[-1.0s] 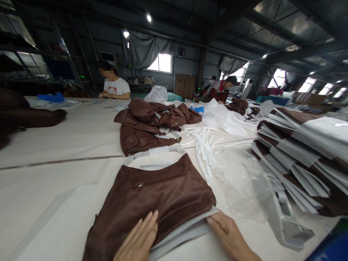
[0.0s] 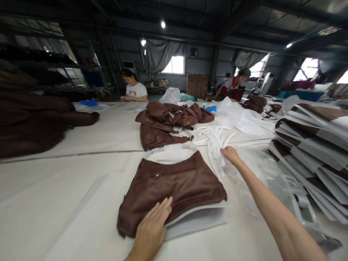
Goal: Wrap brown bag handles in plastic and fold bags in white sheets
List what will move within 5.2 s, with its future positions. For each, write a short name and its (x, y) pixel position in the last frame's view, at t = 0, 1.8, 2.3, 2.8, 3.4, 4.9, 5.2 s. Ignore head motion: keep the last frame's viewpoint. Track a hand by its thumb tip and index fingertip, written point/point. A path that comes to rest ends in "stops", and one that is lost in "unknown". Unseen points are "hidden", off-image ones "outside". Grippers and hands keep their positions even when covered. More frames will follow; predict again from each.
translucent white wrapping strip: outside outside outside (178, 204) (169, 147) outside outside
left hand: (156, 224)/(172, 210) (166, 228)/(176, 219) (187, 230)/(192, 205) (185, 227)/(190, 205) (182, 216)/(189, 206) (186, 221)/(182, 192) (186, 219)/(182, 191)
right hand: (219, 143)/(221, 141) (202, 228)/(187, 217) (203, 233)/(190, 224) unknown

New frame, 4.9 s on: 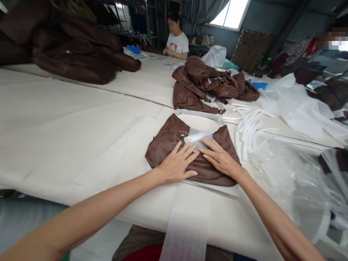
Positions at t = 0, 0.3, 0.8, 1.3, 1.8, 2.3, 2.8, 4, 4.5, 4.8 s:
translucent white wrapping strip: (188, 217) (187, 230) (177, 244) (196, 160) (195, 159) (194, 156) (194, 154) hidden hidden hidden
right hand: (207, 161)/(197, 152) (218, 239)/(194, 217) (192, 243)/(178, 232) (201, 151)/(202, 156) (204, 146)/(206, 149) (185, 157)/(191, 142) (186, 156)/(190, 140) outside outside outside

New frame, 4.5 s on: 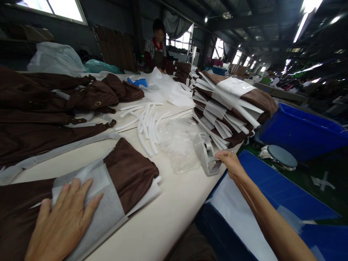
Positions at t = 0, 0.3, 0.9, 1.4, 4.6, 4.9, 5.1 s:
translucent white wrapping strip: hidden hidden (91, 214) (91, 215) (81, 223) stops
piece of clear tape: (213, 158) (221, 172) (177, 218) (83, 180) hidden hidden hidden
right hand: (215, 154)/(218, 158) (223, 169)/(224, 174) (175, 215)/(188, 220) (99, 176)/(99, 178) unknown

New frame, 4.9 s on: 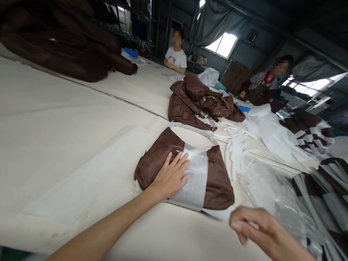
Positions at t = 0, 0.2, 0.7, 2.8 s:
piece of clear tape: hidden (200, 173) (191, 148) (189, 150)

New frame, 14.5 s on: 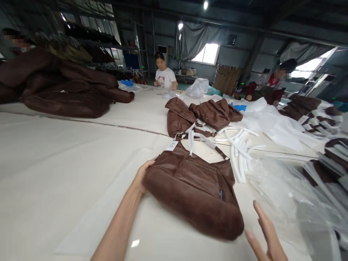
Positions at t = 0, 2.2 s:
brown leather handbag with tag: (193, 190) (199, 171)

